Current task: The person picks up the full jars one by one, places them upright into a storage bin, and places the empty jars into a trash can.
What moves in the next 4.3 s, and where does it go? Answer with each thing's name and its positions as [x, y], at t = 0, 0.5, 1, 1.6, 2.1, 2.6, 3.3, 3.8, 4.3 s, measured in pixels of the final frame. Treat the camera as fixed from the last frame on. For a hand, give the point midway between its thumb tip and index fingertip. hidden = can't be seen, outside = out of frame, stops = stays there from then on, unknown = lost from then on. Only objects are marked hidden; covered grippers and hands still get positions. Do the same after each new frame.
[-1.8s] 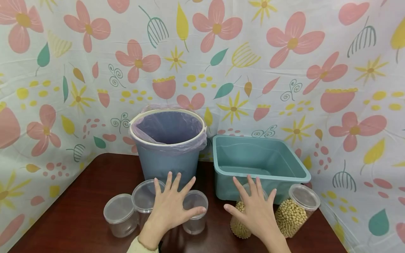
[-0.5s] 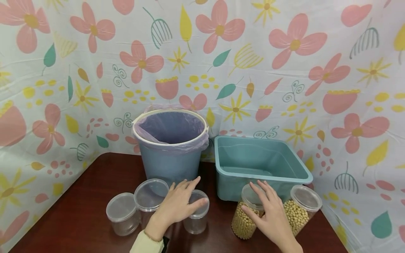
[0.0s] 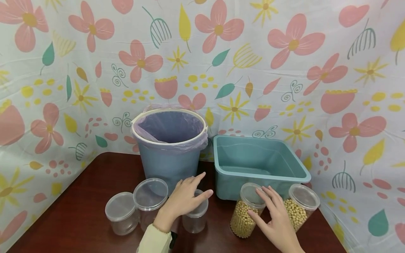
left hand: [215, 182] [218, 176] [223, 172] [225, 165] [229, 165] [230, 163] [228, 162] stops
right hand: [259, 200] [262, 204] [266, 208] [270, 211] [274, 212] [280, 212] [296, 199] [302, 197] [305, 197]

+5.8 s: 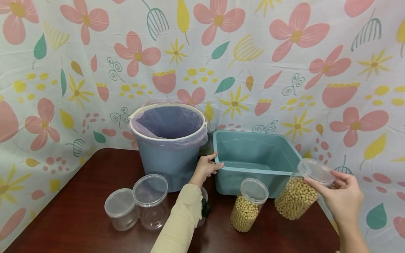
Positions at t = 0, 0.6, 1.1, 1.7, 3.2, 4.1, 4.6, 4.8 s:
clear lidded jar of soybeans: [302, 190] [305, 170] [306, 154] [291, 144] [271, 162] [276, 162] stops
right hand: [326, 175] [334, 151] [339, 131] [319, 126] [283, 160] [279, 161] [271, 171] [269, 176]

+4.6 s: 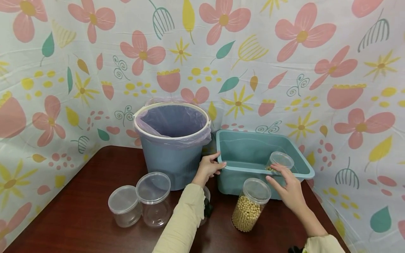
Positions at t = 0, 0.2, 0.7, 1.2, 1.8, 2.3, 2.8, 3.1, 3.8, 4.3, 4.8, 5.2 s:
clear lidded jar of soybeans: [251, 206] [251, 206] [251, 206] [250, 205] [253, 205] [261, 199] [268, 186] [271, 178] [276, 156] [273, 141] [265, 142] [257, 150]
right hand: [275, 172] [272, 177] [263, 190] [262, 192] [265, 188] [276, 179] [288, 164] [291, 153] [296, 125] [292, 111] [283, 120] [271, 133]

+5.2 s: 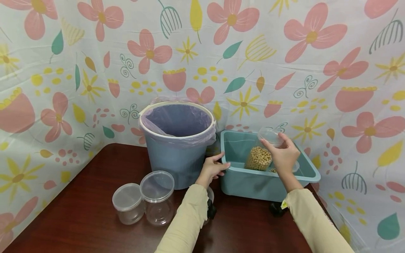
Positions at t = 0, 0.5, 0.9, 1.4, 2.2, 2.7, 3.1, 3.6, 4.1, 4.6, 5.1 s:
clear lidded jar of soybeans: [263, 152] [259, 159] [257, 161] [257, 161] [260, 162] stops
left hand: [234, 157] [234, 157] [234, 157] [234, 157] [235, 158] [237, 158] [238, 164] [234, 167] [224, 173] [211, 178] [197, 185]
right hand: [277, 135] [268, 150] [265, 156] [265, 159] [266, 158] [265, 159] [264, 160] [257, 158] [243, 151] [231, 140] [222, 128]

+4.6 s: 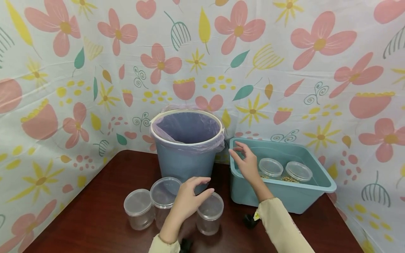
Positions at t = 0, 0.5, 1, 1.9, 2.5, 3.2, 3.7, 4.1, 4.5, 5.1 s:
short empty clear lidded jar: [139, 209] [139, 209] [139, 209] [139, 209] [139, 209] [139, 209] [141, 207] [139, 205] [136, 195] [135, 173]
left hand: [219, 184] [205, 191] [190, 197] [145, 194] [140, 196] [147, 201] [149, 203] [147, 199] [145, 189] [142, 168]
right hand: [239, 146] [230, 134] [224, 131] stops

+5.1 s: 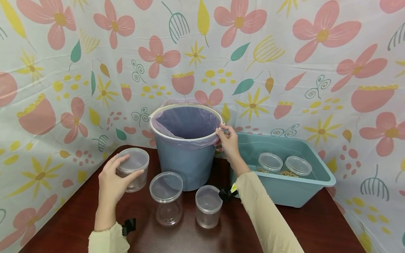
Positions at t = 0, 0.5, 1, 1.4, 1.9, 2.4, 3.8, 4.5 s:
short empty clear lidded jar: [134, 169] [134, 149] [137, 127] [149, 109] [170, 116] [175, 122] hidden hidden
left hand: [142, 164] [142, 142] [148, 122] [157, 109] [178, 117] [184, 122] [186, 133] [180, 143]

